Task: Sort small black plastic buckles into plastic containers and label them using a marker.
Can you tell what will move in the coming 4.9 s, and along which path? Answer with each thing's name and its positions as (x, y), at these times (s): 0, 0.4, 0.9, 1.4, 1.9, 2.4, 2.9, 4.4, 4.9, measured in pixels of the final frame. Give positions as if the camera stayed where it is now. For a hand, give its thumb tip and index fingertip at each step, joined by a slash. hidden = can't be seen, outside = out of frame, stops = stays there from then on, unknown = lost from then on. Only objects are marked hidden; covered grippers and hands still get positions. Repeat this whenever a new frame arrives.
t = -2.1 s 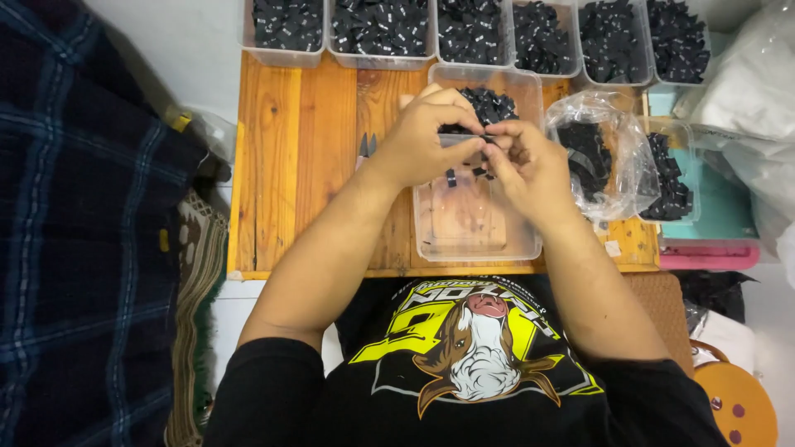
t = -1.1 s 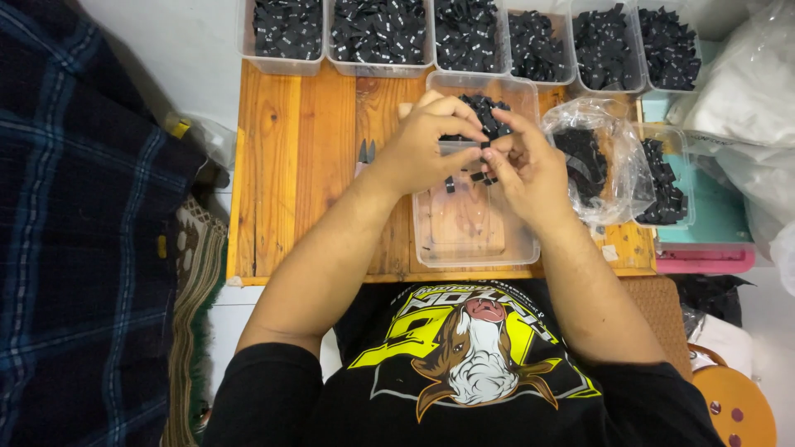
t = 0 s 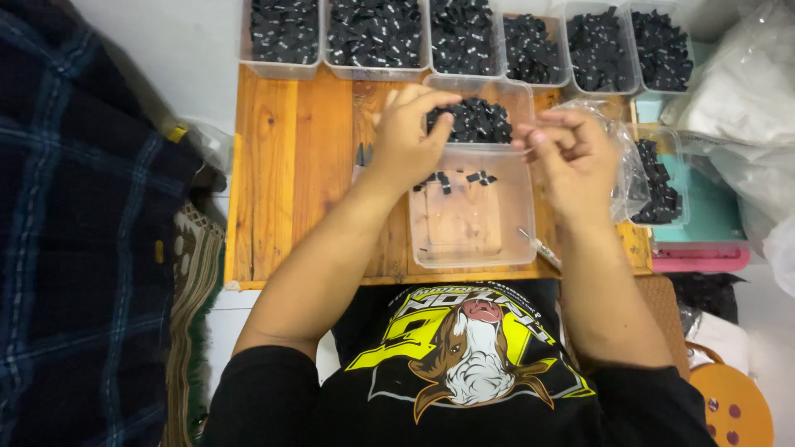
left hand: (451, 118)/(462, 101) (435, 106)/(452, 94) (447, 114)/(461, 102) (453, 120)/(468, 114) (455, 119)/(470, 114) (451, 116)/(467, 113) (451, 116)/(468, 112) (464, 107)/(469, 103) (457, 104)/(465, 89)
right hand: (538, 129)/(543, 112) (619, 146)/(607, 126) (585, 145)/(595, 126) (461, 187)/(464, 181) (477, 155)/(470, 157) (478, 147)/(467, 138) (446, 181)/(452, 177) (477, 124)/(472, 124) (488, 118)/(486, 108)

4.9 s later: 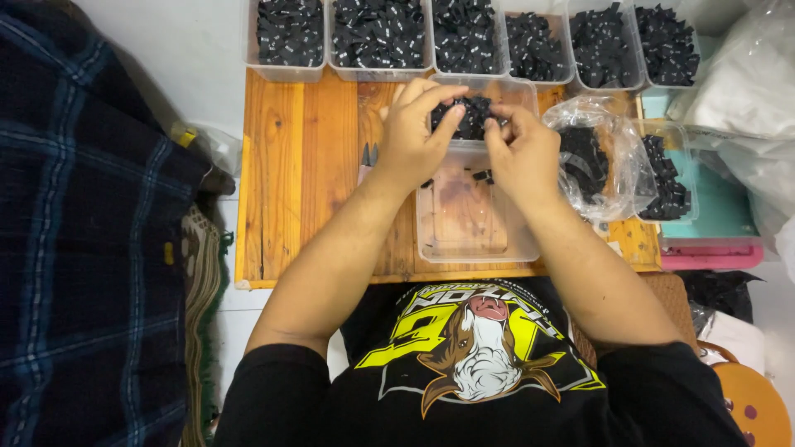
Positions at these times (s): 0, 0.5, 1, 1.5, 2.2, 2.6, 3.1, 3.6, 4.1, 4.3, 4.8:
small black buckle: hidden hidden (419, 222) (419, 222) (419, 222) (419, 222) (419, 222) (438, 176) (462, 119) hidden hidden
left hand: (460, 109)/(469, 93) (445, 107)/(458, 94) (442, 105)/(457, 96) (457, 120)/(462, 122) (447, 117)/(462, 99) (458, 114)/(463, 114) (421, 114)/(448, 82) (420, 114)/(450, 91) (455, 122)/(461, 122) (459, 119)/(461, 129) (455, 120)/(471, 100)
right hand: (492, 122)/(490, 112) (429, 193)/(443, 184) (447, 158)/(449, 160) (462, 127)/(467, 138) (475, 119)/(463, 118) (469, 122)/(464, 126) (440, 191)/(438, 190) (427, 210)/(427, 209) (469, 125)/(464, 121) (477, 121)/(475, 108) (469, 175)/(497, 186)

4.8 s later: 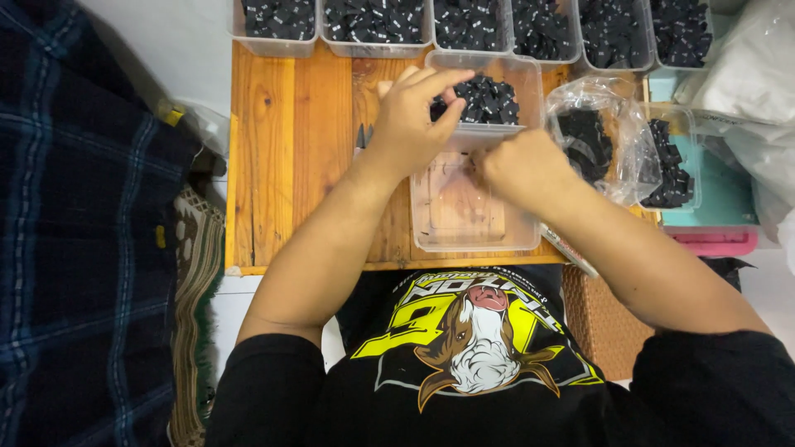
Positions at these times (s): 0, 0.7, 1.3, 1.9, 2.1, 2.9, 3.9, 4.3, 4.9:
clear square plastic container: (475, 190) (475, 190) (475, 190) (475, 190) (475, 190) (475, 190) (669, 92) (666, 144) (662, 141)
small black buckle: (476, 161) (476, 161) (475, 135) (475, 108) (471, 106) hidden hidden hidden hidden
left hand: (458, 101)/(475, 79) (458, 101)/(475, 82) (457, 102)/(474, 85) (469, 107)/(474, 111) (465, 102)/(471, 103) (447, 105)/(460, 99) (558, 128)/(612, 29) (553, 150)/(621, 104) (556, 145)/(612, 112)
right hand: (470, 160)/(499, 171) (499, 145)/(500, 144) (468, 168)/(496, 169) (475, 114)/(471, 117) (479, 112)/(475, 117) (500, 104)/(489, 70) (737, 151)/(747, 155) (704, 242)/outside (716, 199)/(754, 82)

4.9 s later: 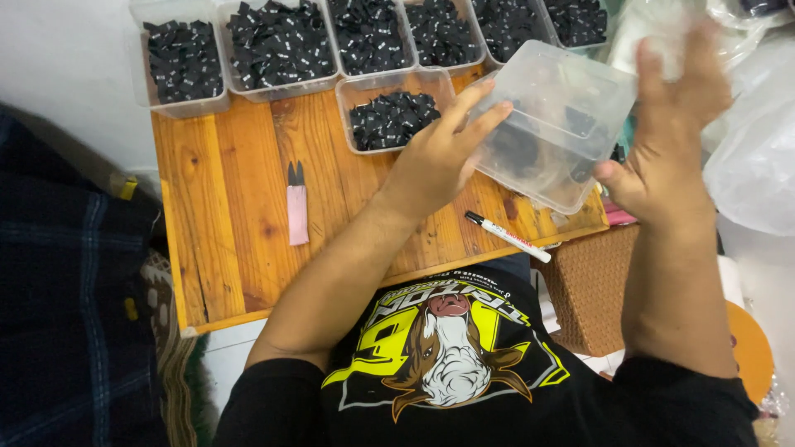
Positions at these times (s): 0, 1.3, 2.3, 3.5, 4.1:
clear square plastic container: (550, 125) (543, 136) (398, 233) (385, 239) (385, 239)
clear rectangular container of black pieces: (396, 113) (396, 113) (396, 113) (371, 107) (398, 205)
white permanent marker: (508, 236) (508, 236) (495, 231) (502, 190) (484, 209)
left hand: (473, 145)/(504, 108) (479, 140)/(492, 107) (362, 177)/(358, 164) (332, 161)/(329, 150) (345, 249)/(343, 242)
right hand: (601, 170)/(613, 58) (553, 257)/(589, 122) (489, 233)/(487, 213) (479, 201)/(488, 167) (480, 200)/(468, 180)

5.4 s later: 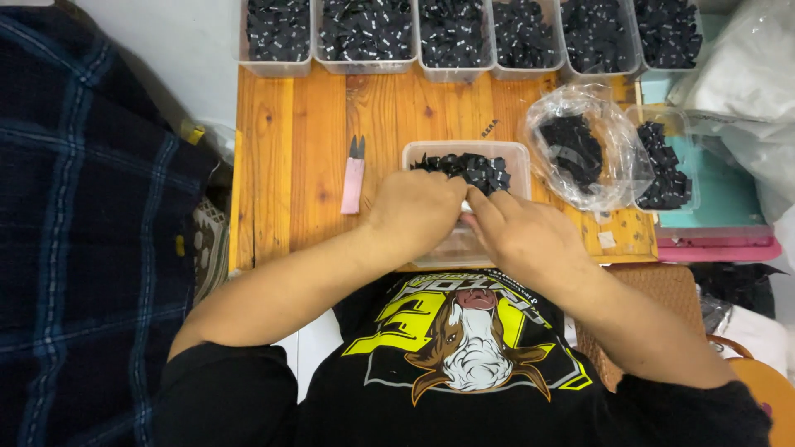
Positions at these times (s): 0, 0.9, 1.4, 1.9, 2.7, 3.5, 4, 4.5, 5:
clear square plastic container: (463, 219) (463, 219) (475, 200) (476, 192) (471, 184) stops
clear rectangular container of black pieces: (466, 180) (470, 176) (471, 181) (474, 169) (470, 168) (479, 164) (472, 162) (467, 161) (464, 157)
white permanent marker: (470, 209) (547, 205) (553, 205) (552, 184) (555, 181) (587, 197) (589, 243) (514, 255) (499, 246)
left hand: (449, 194)/(442, 207) (429, 249)/(412, 193) (436, 234)/(410, 185) (457, 223)/(416, 184) (443, 209)/(402, 179) (445, 200)/(411, 172) (437, 189)/(401, 168) (437, 187)/(398, 172) (437, 192)/(396, 176)
right hand: (472, 219)/(470, 190) (506, 234)/(528, 188) (525, 215)/(535, 190) (531, 181)/(536, 174) (536, 178)/(544, 176) (590, 197)/(620, 152) (558, 228)/(568, 211) (473, 223)/(497, 212) (462, 209)/(478, 206)

